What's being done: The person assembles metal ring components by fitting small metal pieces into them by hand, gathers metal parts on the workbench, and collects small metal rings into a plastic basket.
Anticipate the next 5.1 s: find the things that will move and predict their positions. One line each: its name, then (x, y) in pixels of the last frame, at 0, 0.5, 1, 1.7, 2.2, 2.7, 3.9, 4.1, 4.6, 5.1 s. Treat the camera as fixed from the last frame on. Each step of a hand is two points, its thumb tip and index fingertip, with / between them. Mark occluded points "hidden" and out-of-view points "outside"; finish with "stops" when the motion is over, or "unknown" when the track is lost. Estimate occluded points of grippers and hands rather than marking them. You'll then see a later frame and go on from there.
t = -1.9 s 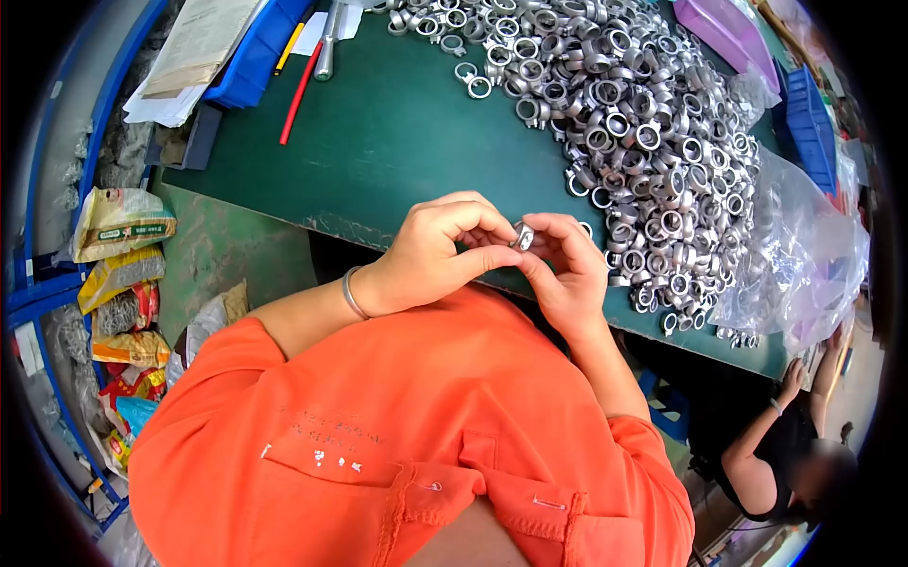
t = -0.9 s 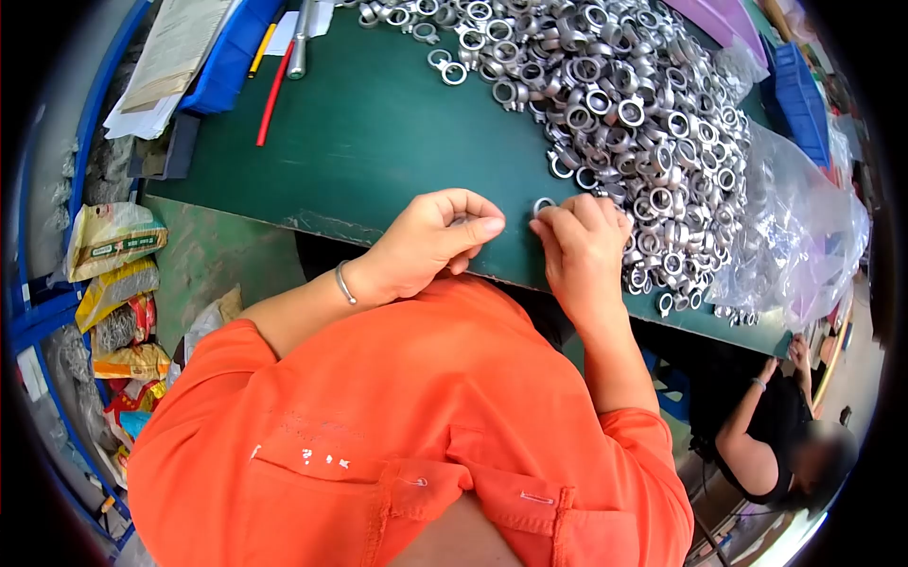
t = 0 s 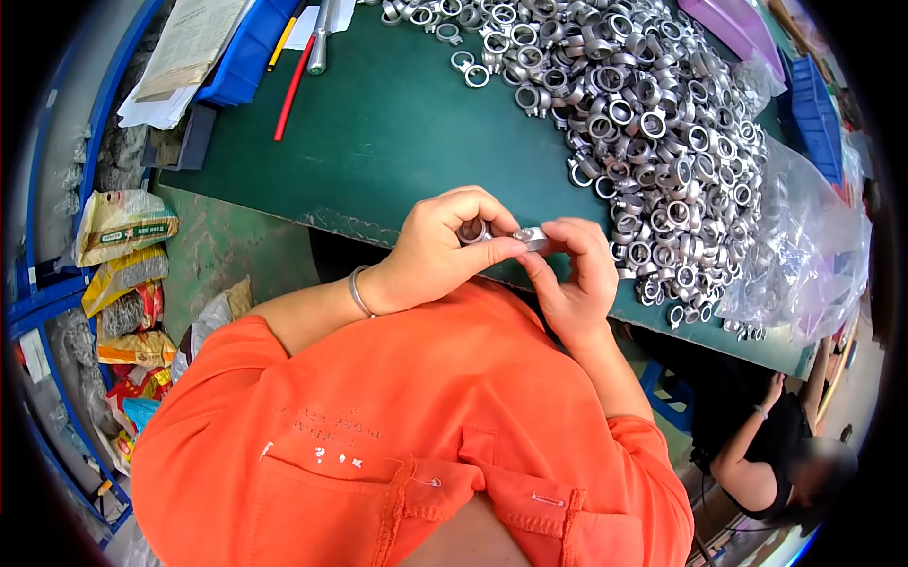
silver metal ring: (531, 238) (483, 250) hidden hidden hidden hidden hidden hidden hidden hidden
silver metal ring: hidden (588, 256) (527, 224) (529, 238) (526, 241) (527, 233) (528, 245) (527, 245) (511, 233) (512, 222)
left hand: (514, 247)/(513, 233) (507, 214)/(513, 228) (519, 229)/(523, 241) (520, 257)/(521, 245) (520, 262)/(518, 250) (508, 235)/(514, 224) (513, 243)/(526, 232) (513, 241)/(528, 229) (508, 230)/(514, 220) (504, 211)/(516, 205)
right hand: (524, 252)/(543, 225) (610, 254)/(605, 233) (538, 237)/(550, 231) (549, 221)/(526, 215) (540, 223)/(519, 225) (531, 243)/(531, 233) (514, 260)/(529, 253) (515, 258)/(530, 251) (515, 261)/(525, 239) (669, 184)/(679, 185)

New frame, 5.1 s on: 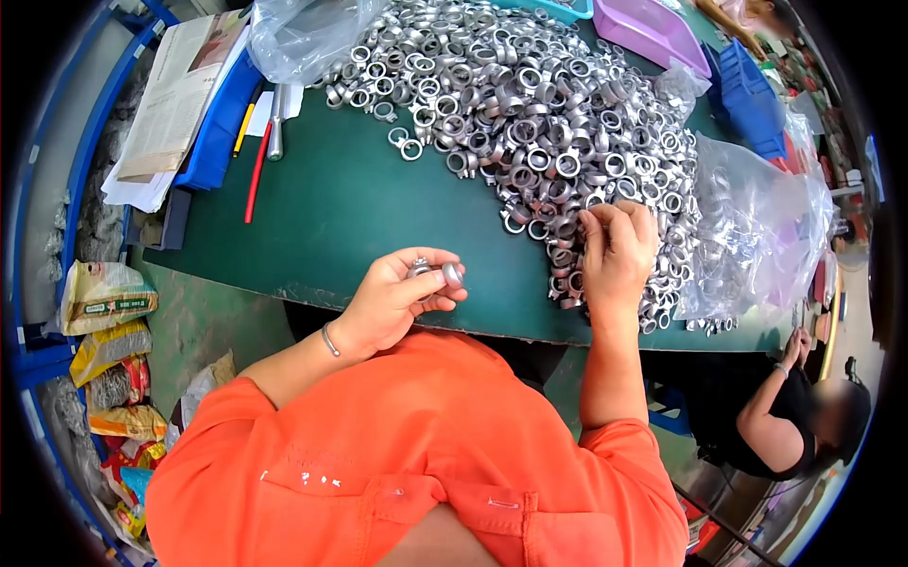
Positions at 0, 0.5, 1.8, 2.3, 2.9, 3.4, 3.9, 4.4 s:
silver metal ring: hidden hidden (470, 265) (474, 295) (466, 282) (466, 282) (465, 284) (459, 283)
left hand: (442, 268)/(453, 261) (456, 273)/(452, 264) (421, 253)/(426, 248) (449, 281)/(450, 277) (448, 271)/(454, 280) (457, 298)/(453, 293) (459, 298)/(459, 295) (447, 284)/(453, 276)
right hand: (588, 214)/(597, 213) (474, 281)/(480, 273) (474, 276)/(472, 248) (454, 307)/(471, 291) (452, 309)/(464, 291) (484, 268)/(474, 267) (479, 268)/(466, 280) (463, 292)/(463, 286)

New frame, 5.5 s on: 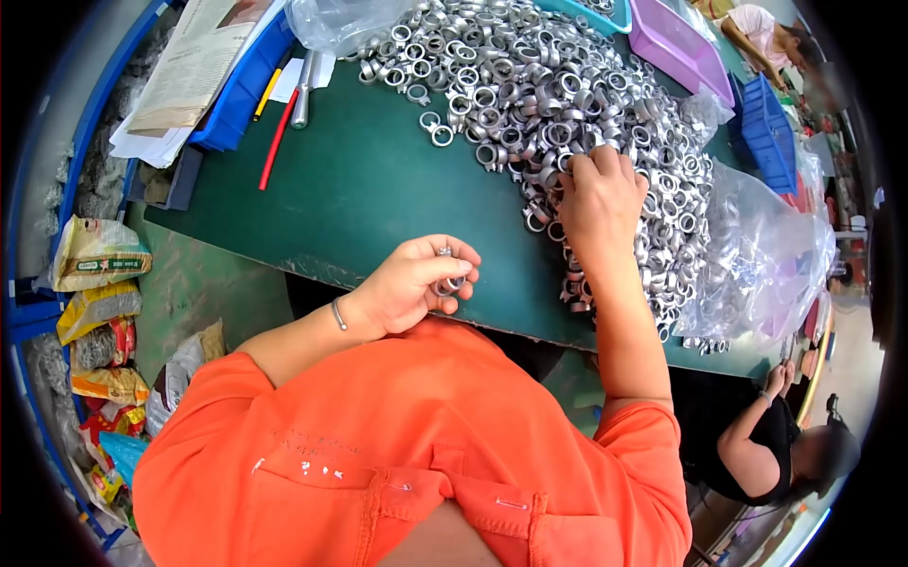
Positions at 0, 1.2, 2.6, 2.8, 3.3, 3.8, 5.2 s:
silver metal ring: hidden (466, 212) (472, 336) (477, 339) (477, 344) (511, 318) hidden
silver metal ring: hidden hidden hidden hidden hidden (570, 314) (415, 284)
left hand: (465, 259)/(470, 261) (465, 295)/(465, 284) (461, 346)/(463, 338) (463, 345)/(467, 341) (475, 310)/(499, 324) (534, 326)/(536, 322) (412, 261)/(426, 267)
right hand: (573, 176)/(578, 175) (494, 290)/(500, 260) (473, 346)/(495, 335) (476, 344)/(497, 341) (483, 371)/(488, 365) (558, 322)/(567, 324) (437, 214)/(431, 200)

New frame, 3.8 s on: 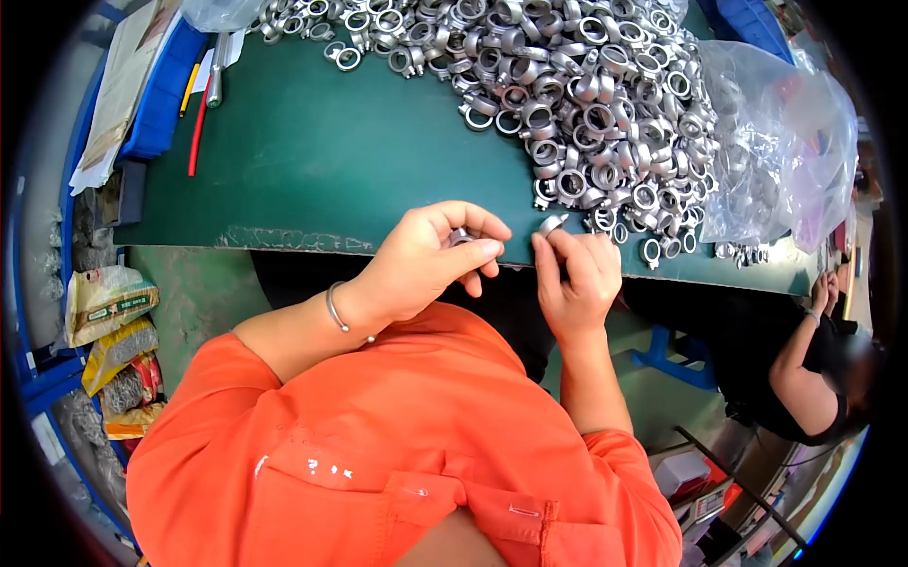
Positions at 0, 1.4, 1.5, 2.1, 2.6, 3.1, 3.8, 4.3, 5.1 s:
silver metal ring: (552, 224) (324, 218) (323, 224) (322, 220) (377, 279) hidden hidden hidden hidden
silver metal ring: hidden hidden hidden hidden hidden (421, 229) (405, 255) (412, 262) (336, 246)
silver metal ring: hidden hidden hidden hidden (390, 178) (390, 178) (390, 178) (390, 178) (377, 228)
left hand: (496, 244)/(501, 239) (315, 191)/(333, 194) (315, 192)/(327, 197) (327, 204)/(335, 197) (374, 284)/(390, 269) (388, 276)/(393, 247) (394, 271)/(395, 266) (393, 280)/(397, 270) (376, 246)/(372, 241)
right hand: (539, 239)/(551, 237) (321, 124)/(310, 110) (303, 70)/(290, 43) (406, 203)/(374, 168) (422, 206)/(416, 188) (421, 247)/(421, 205) (409, 277)/(407, 265) (423, 254)/(409, 233) (398, 239)/(384, 225)

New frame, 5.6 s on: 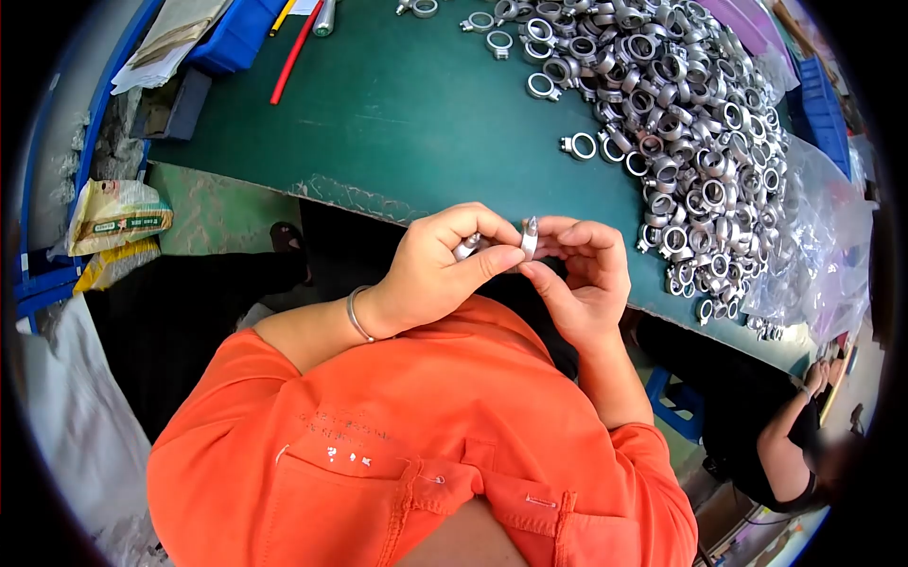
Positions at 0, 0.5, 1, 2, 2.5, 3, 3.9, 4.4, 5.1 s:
silver metal ring: (529, 238) (530, 243) (530, 244) (459, 234) (467, 243) (468, 260) hidden hidden hidden
silver metal ring: (580, 145) (580, 145) (580, 145) (554, 183) (525, 234) (522, 252) hidden hidden hidden
silver metal ring: (541, 85) (541, 85) (541, 85) (541, 85) (541, 85) (541, 85) (538, 161) (516, 241) (462, 281)
left hand: (513, 254)/(514, 246) (507, 243)/(513, 234) (508, 251)/(515, 233) (495, 234)/(500, 233) (513, 250)/(514, 250) (504, 263)/(511, 254) (483, 305)/(494, 292) (495, 265)/(498, 252) (474, 292)/(486, 277)
right hand: (524, 268)/(564, 230) (524, 265)/(573, 229) (532, 257)/(542, 235) (550, 199)/(560, 191) (533, 262)/(529, 269) (527, 255)/(525, 232) (537, 187)/(546, 174) (549, 233)/(543, 204) (472, 290)/(472, 261)

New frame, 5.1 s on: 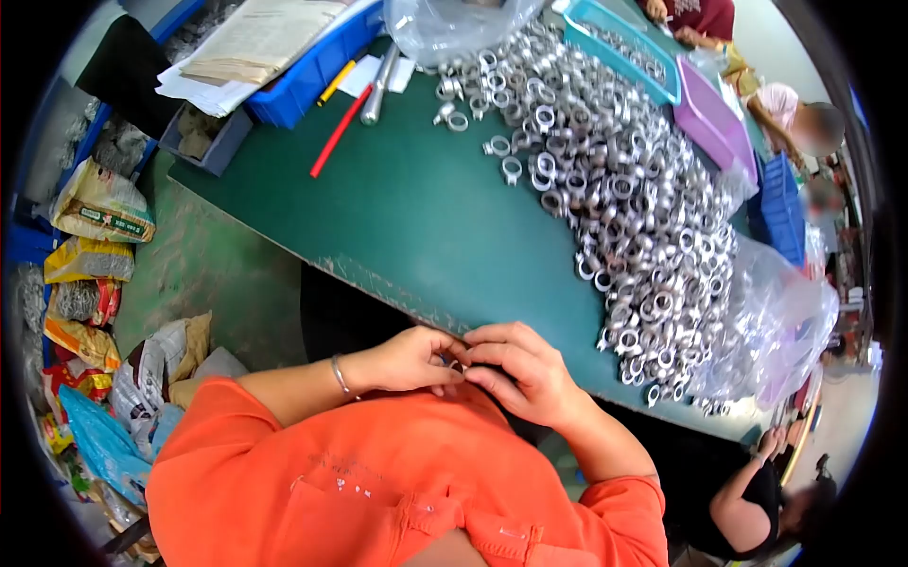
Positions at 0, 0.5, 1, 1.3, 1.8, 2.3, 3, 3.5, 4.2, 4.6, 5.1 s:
pile of silver metal rings: (627, 198) (599, 150) (593, 145) (596, 157) (598, 173) (621, 173) (620, 174) (606, 174) (593, 138) stops
left hand: (463, 375)/(472, 363) (444, 226)/(443, 171) (569, 57)/(562, 30) (562, 41)/(550, 49) (553, 99)/(524, 59) (514, 233)/(475, 101) (493, 316)/(467, 188) (501, 311)/(476, 201) unknown
right hand: (472, 372)/(477, 351) (549, 72)/(557, 50) (562, 38)/(561, 47) (555, 46)/(548, 52) (532, 70)/(527, 68) (485, 124)/(505, 96) (493, 268)/(510, 206) (496, 299)/(509, 258) (524, 293)/(515, 266) (536, 311)/(534, 282) (574, 357)/(568, 333)

